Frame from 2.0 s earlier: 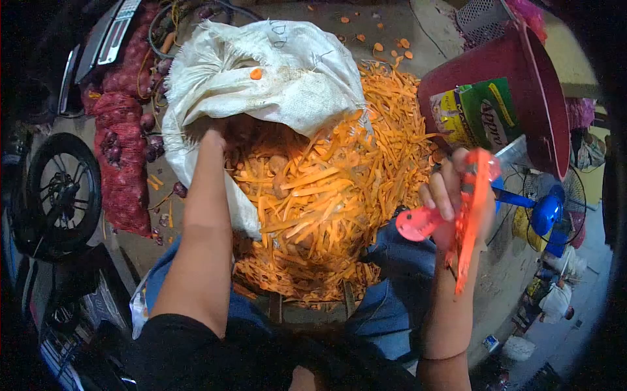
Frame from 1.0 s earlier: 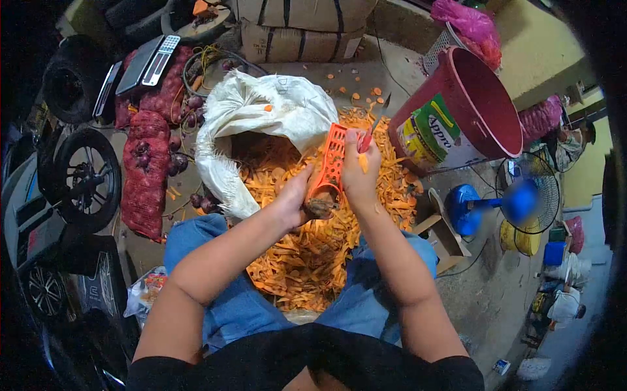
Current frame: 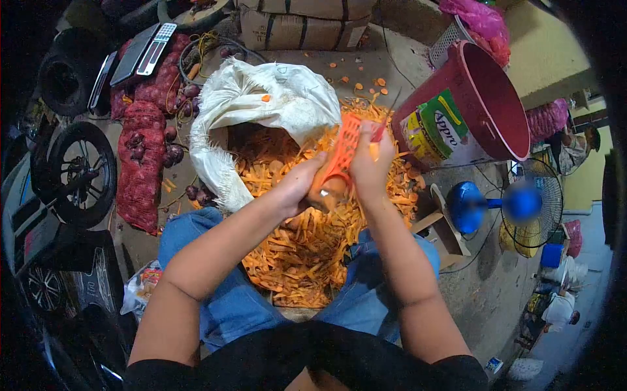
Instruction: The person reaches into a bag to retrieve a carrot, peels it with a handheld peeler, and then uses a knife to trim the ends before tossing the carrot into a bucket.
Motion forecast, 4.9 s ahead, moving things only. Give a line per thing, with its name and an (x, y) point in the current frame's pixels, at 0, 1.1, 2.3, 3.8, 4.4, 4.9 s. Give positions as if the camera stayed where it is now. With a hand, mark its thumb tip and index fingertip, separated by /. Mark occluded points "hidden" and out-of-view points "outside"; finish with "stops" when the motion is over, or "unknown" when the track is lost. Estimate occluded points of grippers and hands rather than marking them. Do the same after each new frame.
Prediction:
orange plastic peeler: (340, 156) (327, 159) (333, 157) (375, 132) (354, 140) (384, 130)
pink-handled knife: (378, 133) (364, 138) (373, 133) (412, 118) (394, 122) (418, 120)
short thick carrot: (328, 188) (319, 185) (324, 186) (336, 192) (321, 174) (328, 196)
left hand: (324, 155)/(342, 166) (317, 151)/(337, 163) (323, 152)/(340, 165) (334, 159)/(348, 175) (319, 143)/(339, 156) (329, 160)/(343, 180)
right hand: (372, 122)/(367, 132) (356, 126)/(352, 134) (366, 119)/(361, 129) (396, 113)/(389, 121) (379, 112)/(367, 119) (397, 114)/(393, 120)

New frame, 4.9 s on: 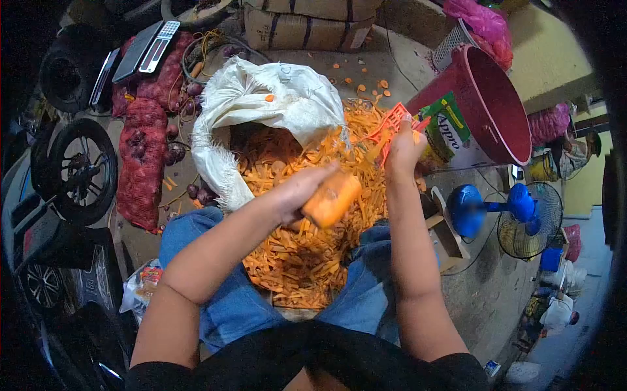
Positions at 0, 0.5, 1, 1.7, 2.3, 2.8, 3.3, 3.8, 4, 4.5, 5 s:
orange plastic peeler: (388, 133) (350, 144) (375, 131) (389, 128) (345, 143) (332, 149) (355, 138) (331, 150) (332, 150) (347, 139) (366, 125)
pink-handled knife: (422, 123) (395, 124) (415, 114) (424, 118) (382, 123) (377, 122) (395, 121) (375, 123) (373, 125) (386, 118) (407, 113)
short thick carrot: (332, 198) (317, 175) (318, 169) (327, 192) (321, 187) (312, 177) (322, 191) (315, 176) (316, 174) (325, 177) (311, 167)
left hand: (334, 162)/(347, 182) (317, 144)/(338, 155) (313, 140)/(333, 150) (323, 155)/(339, 172) (318, 152)/(336, 164) (312, 145)/(333, 155) (321, 154)/(338, 169) (312, 143)/(334, 151) (313, 144)/(335, 152) (319, 146)/(340, 156) (303, 139)/(324, 149)
right hand: (402, 117)/(397, 123) (375, 115)/(365, 122) (396, 106)/(386, 115) (402, 111)/(395, 116) (371, 116)/(367, 123) (359, 116)/(353, 121) (384, 113)/(379, 118) (357, 116)/(352, 121) (355, 119)/(351, 127) (373, 112)/(367, 117) (393, 104)/(384, 108)

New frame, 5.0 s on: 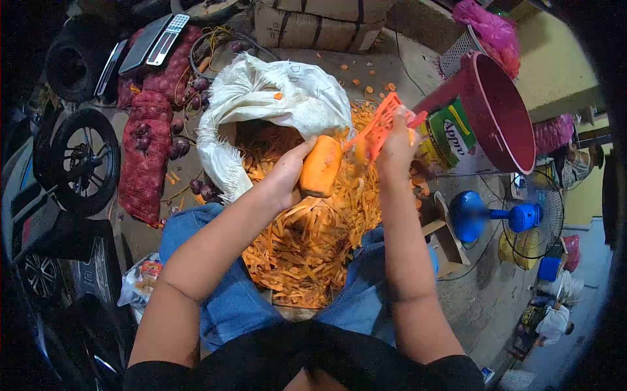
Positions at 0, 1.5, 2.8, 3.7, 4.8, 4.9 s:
orange plastic peeler: (377, 128) (344, 142) (352, 140) (375, 139) (347, 198) (348, 198)
pink-handled knife: (418, 118) (383, 118) (392, 118) (408, 113) (340, 166) (341, 169)
left hand: (314, 138)/(335, 150) (321, 139)/(342, 146) (318, 145)/(337, 158) (334, 168)/(327, 156) (324, 180)/(324, 147) (326, 184)/(328, 151)
right hand: (404, 109)/(395, 112) (365, 113)/(359, 116) (375, 111)/(369, 125) (395, 112)/(393, 120) (348, 176)/(353, 171) (351, 176)/(355, 169)

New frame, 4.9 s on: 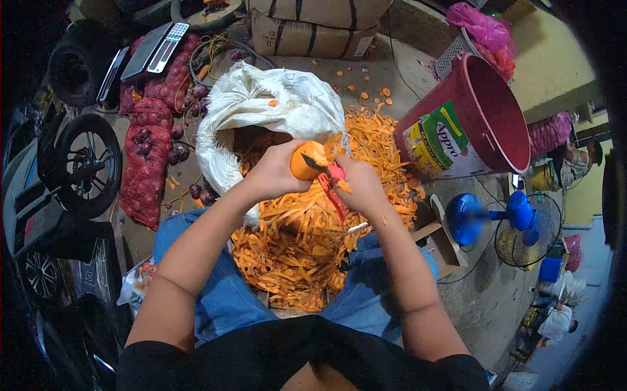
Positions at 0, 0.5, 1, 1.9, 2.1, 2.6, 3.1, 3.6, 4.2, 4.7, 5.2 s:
orange plastic peeler: (335, 198) (346, 194) (325, 188) (330, 200) (335, 188) (331, 203) (332, 204) (331, 203) (304, 220) (457, 180) (483, 193)
pink-handled knife: (328, 170) (344, 149) (335, 155) (355, 159) (360, 152) (334, 168) (340, 167) (341, 167) (420, 176) (481, 185) (495, 203)
short thick carrot: (309, 160) (317, 179) (294, 151) (318, 174) (315, 166) (308, 150) (314, 153) (318, 154) (317, 163) (324, 198) (511, 125)
left hand: (312, 184)/(314, 153) (318, 201)/(325, 162) (305, 172)/(300, 135) (317, 190)/(311, 152) (313, 189)/(308, 153) (311, 169)/(306, 134) (312, 172)/(310, 132) (314, 175)/(313, 133) (321, 188)/(316, 139) (324, 188)/(313, 199) (467, 127)/(458, 118)
right hand: (338, 177)/(342, 170) (340, 159)/(339, 163) (325, 163)/(322, 159) (338, 163)/(329, 161) (342, 156)/(336, 154) (333, 174)/(343, 177) (337, 175)/(343, 178) (332, 175)/(330, 176) (303, 188)/(303, 178) (475, 165)/(469, 156) (501, 187)/(493, 182)

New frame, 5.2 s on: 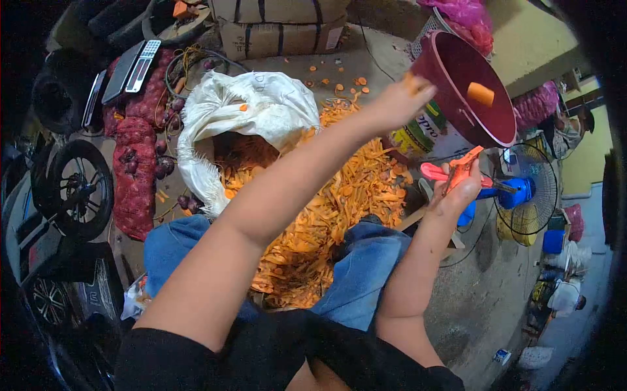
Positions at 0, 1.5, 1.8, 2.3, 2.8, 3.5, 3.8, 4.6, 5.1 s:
orange plastic peeler: (460, 171) (369, 140) (362, 139) (338, 138) (348, 137) (348, 138) (339, 139) (343, 151) (337, 149)
pink-handled knife: (475, 180) (378, 129) (371, 126) (350, 119) (360, 118) (364, 115) (357, 115) (363, 126) (358, 124)
left hand: (430, 102)/(421, 96) (205, 139)/(202, 138) (208, 151)/(203, 148) (226, 149)/(217, 143) (212, 145)/(202, 142) (207, 149)/(199, 146) (206, 145)/(198, 141) (217, 147)/(214, 146) (213, 156)/(215, 159)
right hand: (480, 163)/(470, 158) (370, 115)/(365, 120) (364, 114)/(359, 119) (340, 111)/(338, 116) (350, 110)/(350, 115) (352, 114)/(352, 116) (344, 115)/(343, 117) (350, 126)/(350, 130) (343, 123)/(343, 127)

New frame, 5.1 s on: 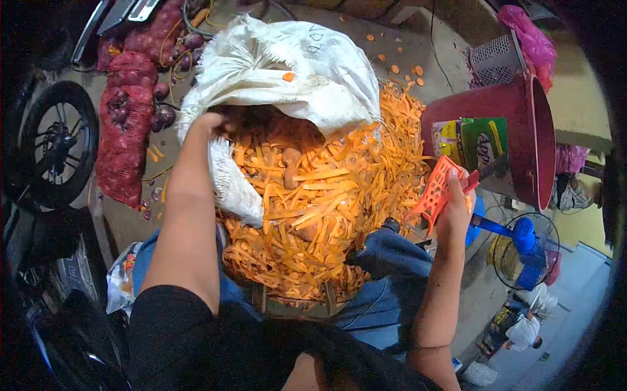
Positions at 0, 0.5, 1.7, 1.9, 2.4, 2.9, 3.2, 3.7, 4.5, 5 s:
orange plastic peeler: (435, 195) (436, 225) (423, 227) (482, 182) (426, 202) (408, 220) (473, 174) (488, 184) (418, 228) (464, 192)
pink-handled knife: (471, 181) (481, 211) (475, 211) (509, 193) (477, 190) (458, 201) (509, 181) (521, 194) (472, 215) (508, 195)
long tapered carrot: hidden (346, 197) (395, 215) (405, 246) (395, 235) (378, 234) (390, 226) (395, 241) (378, 214) (386, 226)
left hand: (232, 119)/(232, 122) (303, 244)/(334, 187) (398, 197)/(416, 206) (405, 223)/(411, 231) (394, 206)/(407, 218) (390, 201)/(401, 214) (394, 208)/(402, 218) (403, 226)/(404, 229) (385, 191)/(398, 199) (398, 215)/(402, 218)
right hand: (455, 169)/(449, 170) (468, 204)/(460, 193) (473, 203)/(454, 202) (502, 179)/(491, 176) (482, 183)/(467, 183) (460, 192)/(446, 194) (493, 167)/(482, 168) (513, 176)/(500, 173) (479, 201)/(462, 199) (499, 182)/(483, 181)

